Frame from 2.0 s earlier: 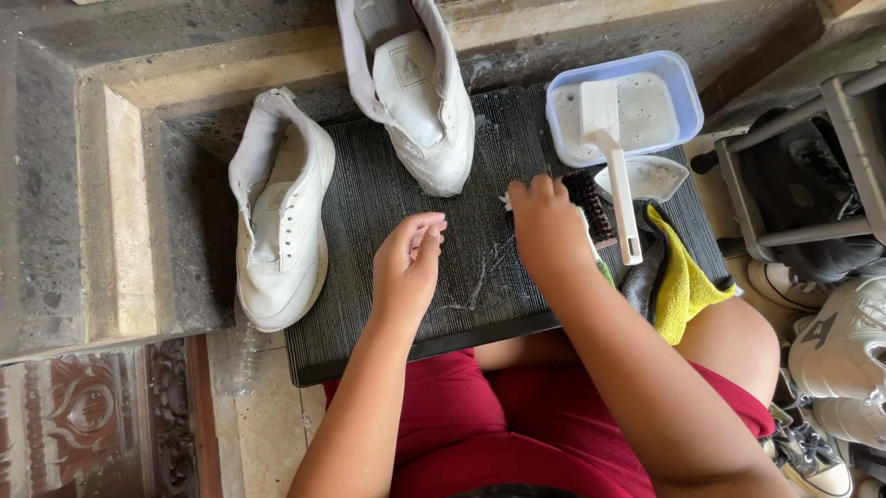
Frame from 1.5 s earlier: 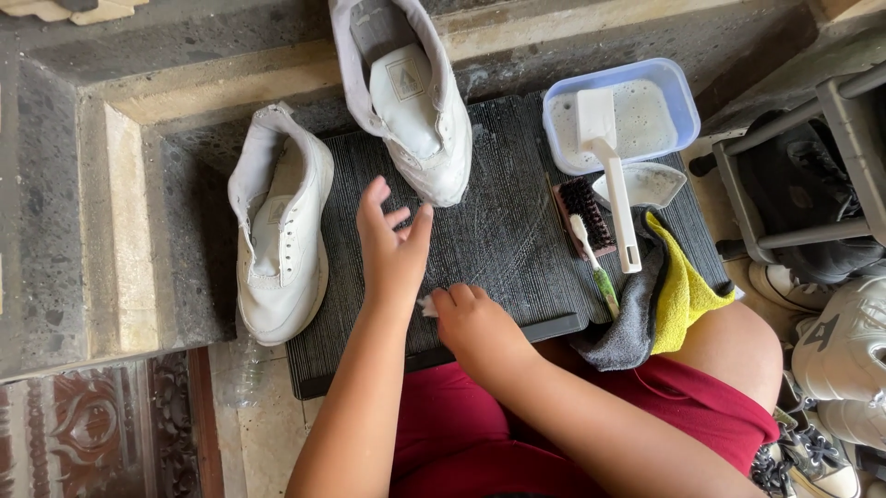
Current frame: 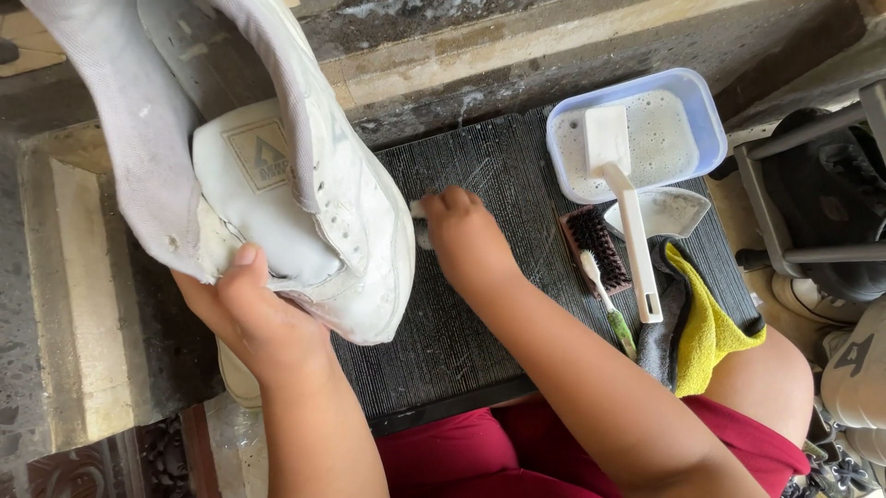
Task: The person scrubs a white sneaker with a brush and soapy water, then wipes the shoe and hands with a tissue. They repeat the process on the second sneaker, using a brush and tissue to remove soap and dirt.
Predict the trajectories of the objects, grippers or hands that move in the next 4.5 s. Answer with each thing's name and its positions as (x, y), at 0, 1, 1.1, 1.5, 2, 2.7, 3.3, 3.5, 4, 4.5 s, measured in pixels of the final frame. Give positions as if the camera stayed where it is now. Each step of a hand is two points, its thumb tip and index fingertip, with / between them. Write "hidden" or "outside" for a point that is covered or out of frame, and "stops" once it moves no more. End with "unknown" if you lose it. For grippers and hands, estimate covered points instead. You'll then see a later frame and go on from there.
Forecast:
white sneaker: (270, 166) (407, 163) (418, 158) (431, 154) (442, 170) stops
crumpled white tissue: (418, 221) (520, 315) (524, 320) (556, 321) (556, 338) (813, 437) hidden hidden hidden hidden
left hand: (254, 256)/(180, 190) (383, 216)/(347, 169) (398, 204)/(365, 162) (404, 193)/(378, 155) (491, 334)/(474, 272) (792, 401)/(813, 291) outside outside outside/(849, 298) outside
right hand: (435, 238)/(422, 209) (533, 264)/(518, 292) (523, 267)/(519, 293) (546, 256)/(540, 278) (587, 255)/(595, 324) outside/(866, 342) outside outside outside/(883, 297) outside/(882, 299)

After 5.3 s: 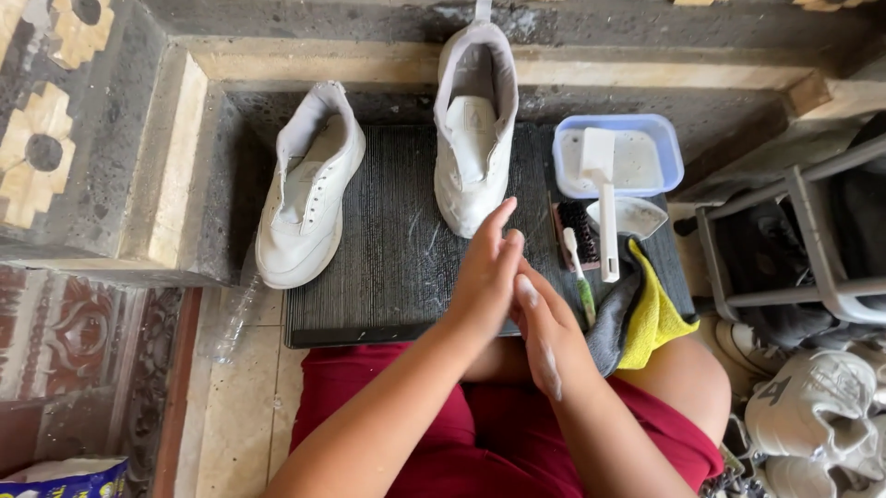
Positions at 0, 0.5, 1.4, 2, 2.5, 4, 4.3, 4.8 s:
white long-handled scrub brush: (605, 194) (605, 194) (605, 194) (605, 194) (605, 194) (605, 194) (607, 193) (642, 172)
green and white toothbrush: (580, 277) (580, 277) (580, 277) (580, 277) (577, 243) (625, 238) (622, 247) (622, 247)
yellow and grey cloth: (640, 311) (640, 311) (634, 280) (654, 309) stops
left hand: (520, 230)/(515, 198) (479, 228)/(487, 222) (542, 195)/(549, 231) (569, 211)/(574, 223) (549, 237)/(552, 238) (590, 284)/(582, 265) (594, 280)/(593, 266) (583, 282)/(589, 267)
right hand: (517, 275)/(507, 249) (545, 264)/(530, 255) (674, 260)/(659, 237) (619, 250)/(605, 245) (575, 283)/(589, 288) (626, 252)/(616, 254) (605, 246)/(606, 244) (636, 237)/(615, 234)

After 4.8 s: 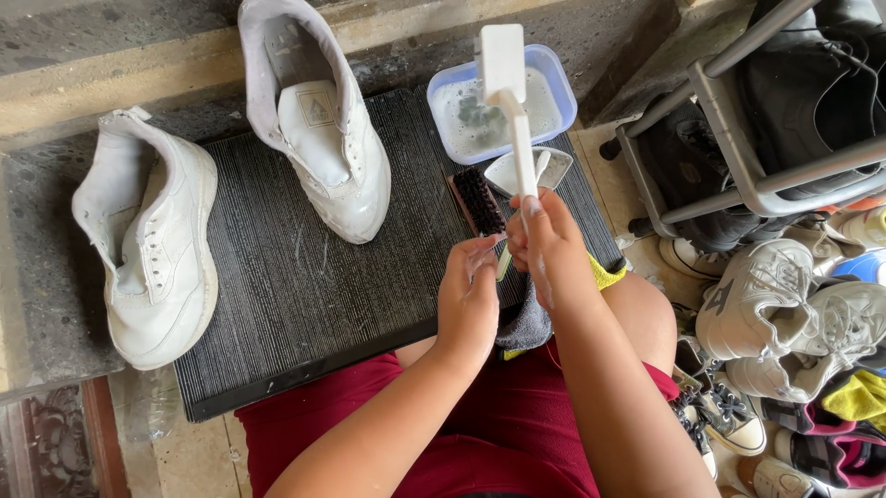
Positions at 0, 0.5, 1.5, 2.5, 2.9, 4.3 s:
white long-handled scrub brush: (518, 127) (510, 144) (405, 131) (423, 112) (409, 215) (368, 249)
left hand: (491, 262)/(495, 242) (492, 259)/(498, 242) (376, 220)/(250, 175) (391, 225)/(296, 176) (389, 225)/(293, 177) (392, 224)/(299, 184)
right hand: (532, 199)/(511, 201) (537, 207)/(519, 217) (416, 214)/(409, 248) (443, 217)/(430, 192) (439, 301)/(433, 313) (421, 303)/(403, 270)

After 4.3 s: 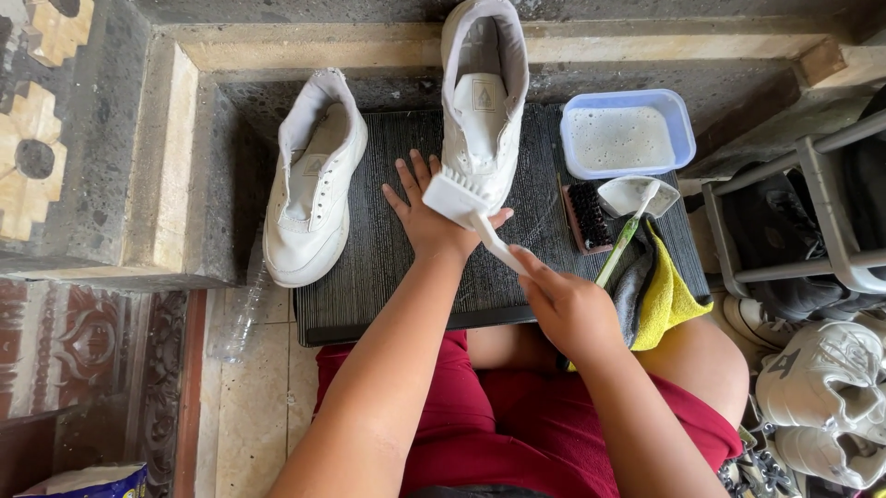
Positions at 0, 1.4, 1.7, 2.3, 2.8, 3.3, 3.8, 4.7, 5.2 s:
white long-handled scrub brush: (482, 228) (511, 233) (527, 220) (538, 196) (544, 187) (551, 170) (536, 186) (557, 94) (537, 133)
left hand: (509, 211)/(433, 160) (493, 221)/(432, 162) (501, 213)/(432, 163) (504, 212)/(434, 161) (507, 211)/(436, 160) (507, 215)/(435, 159) (505, 219)/(435, 161) (495, 211)/(434, 162) (494, 220)/(431, 165)
right hand: (527, 285)/(517, 251) (556, 289)/(554, 303) (541, 271)/(532, 305) (527, 242)/(511, 268) (536, 225)/(521, 246) (545, 203)/(533, 224) (529, 231)/(510, 257) (560, 151)/(540, 178) (525, 224)/(497, 222)

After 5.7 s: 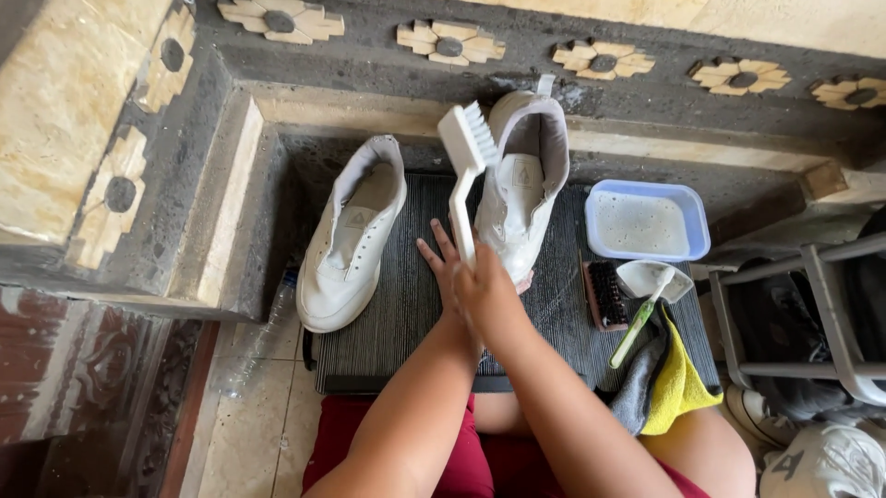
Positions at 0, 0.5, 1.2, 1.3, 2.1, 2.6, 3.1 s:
white long-handled scrub brush: (461, 187) (463, 196) (591, 277) (641, 264) (633, 257) stops
yellow and grey cloth: (664, 376) (664, 376) (664, 376) (664, 376) (664, 376) (664, 376) (625, 375)
left hand: (487, 261)/(473, 223) (485, 235)/(458, 216) (530, 278)/(463, 224) (532, 283)/(463, 234) (555, 340)/(562, 319) (593, 362)/(591, 335) (603, 367)/(603, 347)
right hand: (461, 262)/(465, 242) (455, 255)/(444, 234) (618, 360)/(611, 361) (651, 346)/(638, 340) (602, 336)/(584, 299) (655, 360)/(640, 325) (647, 347)/(660, 343)

